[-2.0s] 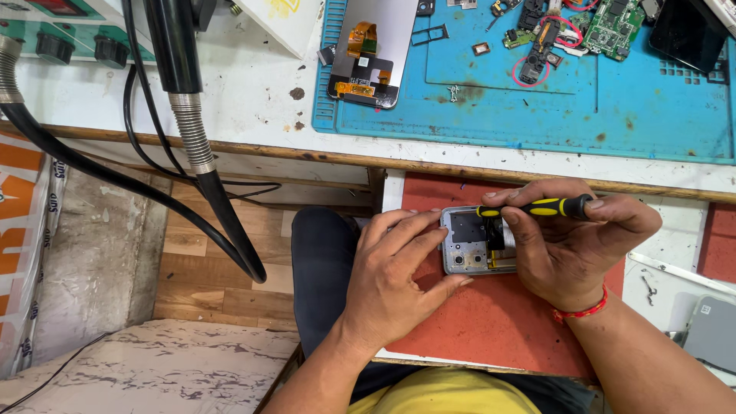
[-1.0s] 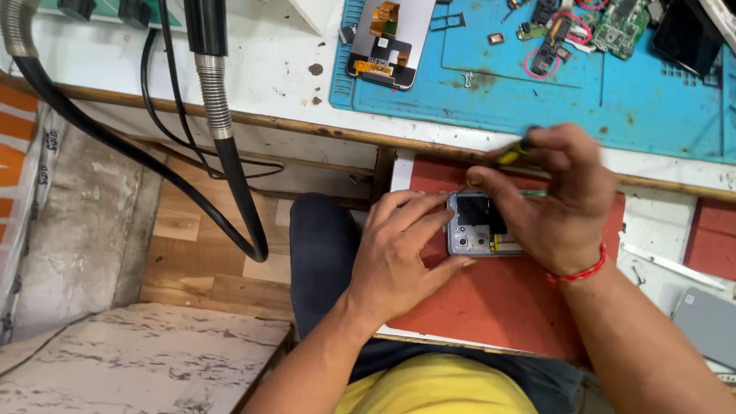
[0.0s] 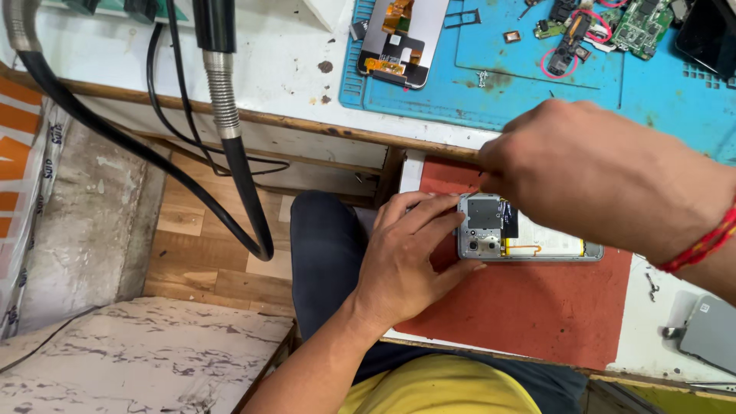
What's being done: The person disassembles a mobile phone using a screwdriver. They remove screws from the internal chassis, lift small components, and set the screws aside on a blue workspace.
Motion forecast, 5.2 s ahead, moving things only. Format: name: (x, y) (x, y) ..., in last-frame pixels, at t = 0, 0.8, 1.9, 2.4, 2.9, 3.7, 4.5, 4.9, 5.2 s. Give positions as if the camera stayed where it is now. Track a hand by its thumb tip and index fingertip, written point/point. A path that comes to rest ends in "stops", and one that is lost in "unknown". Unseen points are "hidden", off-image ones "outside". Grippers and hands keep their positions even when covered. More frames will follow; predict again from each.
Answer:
black and yellow screwdriver: hidden hidden hidden (492, 186) (499, 182) hidden (505, 176) (661, 50) hidden
right hand: (503, 196)/(515, 179) (524, 194)/(473, 180) (495, 184)/(528, 145) (520, 176)/(502, 147) (490, 197)/(492, 135) (517, 187)/(490, 152) (515, 170)/(517, 136) outside/(699, 20) (540, 68)/(545, 61)

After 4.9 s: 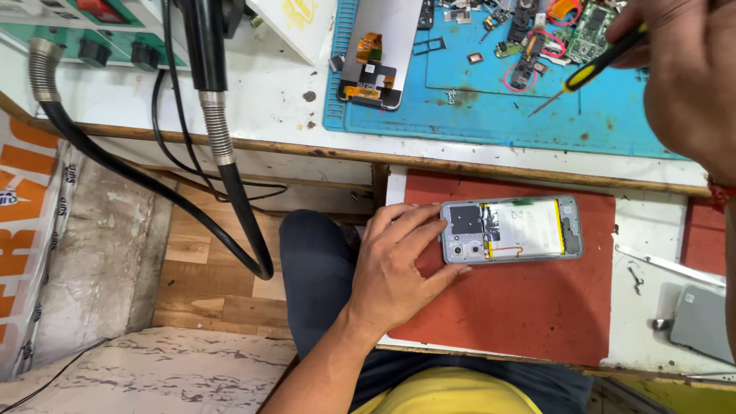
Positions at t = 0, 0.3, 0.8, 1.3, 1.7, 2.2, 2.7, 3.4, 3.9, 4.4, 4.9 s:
right hand: (657, 3)/(626, 37) (498, 87)/(503, 80) (462, 89)/(453, 84) (467, 91)/(469, 85) (488, 93)/(495, 88) (514, 88)/(512, 77) (518, 99)/(515, 89) (506, 110)/(517, 108) (470, 241)/(475, 232) (460, 243)/(460, 234) (482, 252)/(455, 230)

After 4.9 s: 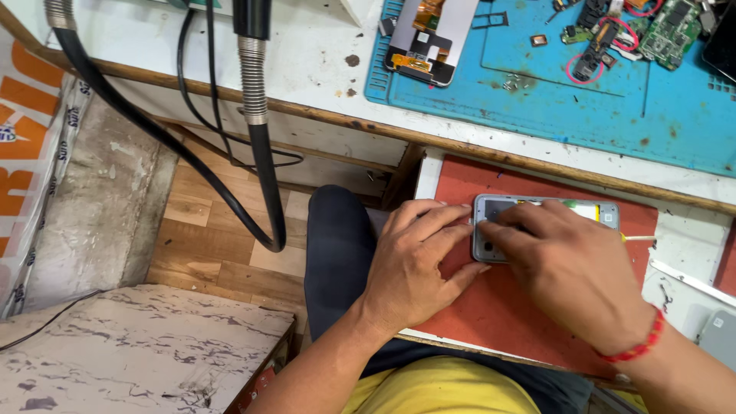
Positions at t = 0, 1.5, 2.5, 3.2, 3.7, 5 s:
black and yellow screwdriver: hidden (563, 240) (530, 237) hidden hidden hidden
opened grey smartphone: (546, 228) (548, 228) (548, 231) (512, 231) (507, 229) (547, 224)
right hand: (516, 251)/(490, 225) (531, 242)/(608, 246) (499, 237)/(562, 228) (516, 243)/(523, 218) (526, 243)/(525, 220) (531, 75)/(536, 69)

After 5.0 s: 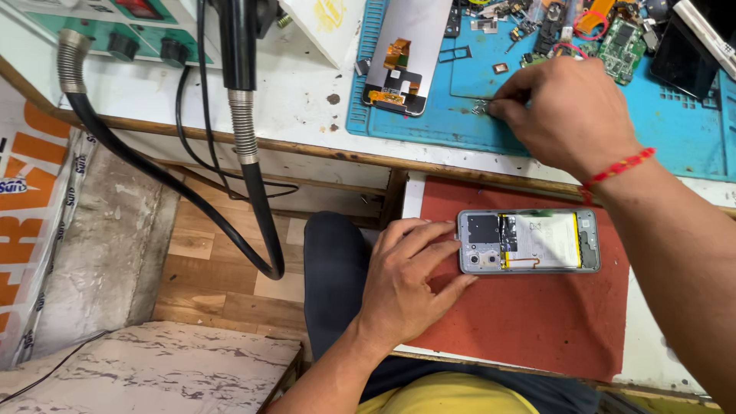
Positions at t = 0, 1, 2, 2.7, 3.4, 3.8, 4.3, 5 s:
black and yellow screwdriver: hidden hidden (558, 305) (538, 197) (530, 197) (528, 200) (502, 215) (493, 211)
opened grey smartphone: (528, 240) (519, 242) (524, 241) (516, 243) (512, 243) (510, 244) (522, 244) (520, 243)
right hand: (499, 105)/(504, 99) (470, 236)/(467, 222) (548, 299)/(595, 295) (506, 210)/(566, 184) (502, 209)/(557, 187) (501, 213)/(557, 193) (485, 228)/(525, 210) (476, 228)/(512, 207)

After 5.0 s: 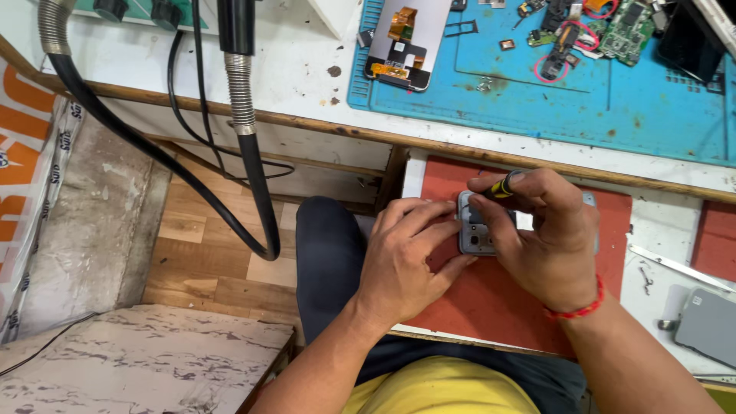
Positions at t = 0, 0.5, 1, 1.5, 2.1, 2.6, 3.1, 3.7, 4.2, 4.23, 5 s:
black and yellow screwdriver: (498, 189) (495, 205) hidden hidden hidden hidden hidden hidden (666, 83) (655, 89) hidden
opened grey smartphone: (523, 223) (526, 226) (510, 231) (494, 233) (500, 231) (504, 233) (495, 227) (488, 229) (536, 231) (536, 228) (537, 223)
right hand: (480, 208)/(519, 184) (482, 216)/(527, 201) (492, 205)/(507, 190) (509, 206)/(499, 181) (492, 201)/(500, 175) (488, 208)/(504, 173) (494, 196)/(491, 163) (493, 199)/(490, 169) (660, 45)/(689, 10) (637, 50)/(648, 30) (508, 83)/(498, 79)

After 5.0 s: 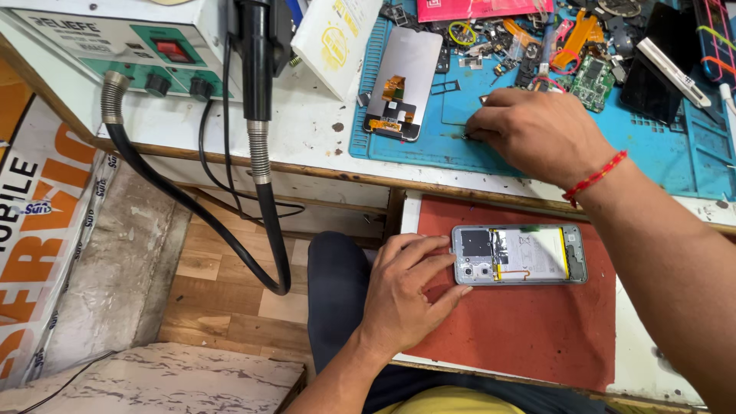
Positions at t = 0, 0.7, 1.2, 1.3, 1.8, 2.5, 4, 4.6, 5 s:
black and yellow screwdriver: hidden hidden hidden hidden hidden (581, 304) (547, 239) (531, 236) (525, 233)
opened grey smartphone: (519, 254) (515, 255) (505, 255) (504, 255) (503, 256) (512, 251) stops
right hand: (482, 135)/(474, 131) (503, 215)/(512, 204) (496, 249)/(501, 240) (496, 253)/(499, 240) (509, 255)/(486, 238) (583, 302)/(623, 288) (522, 246)/(576, 239) (513, 250)/(555, 235) (505, 250)/(554, 229)

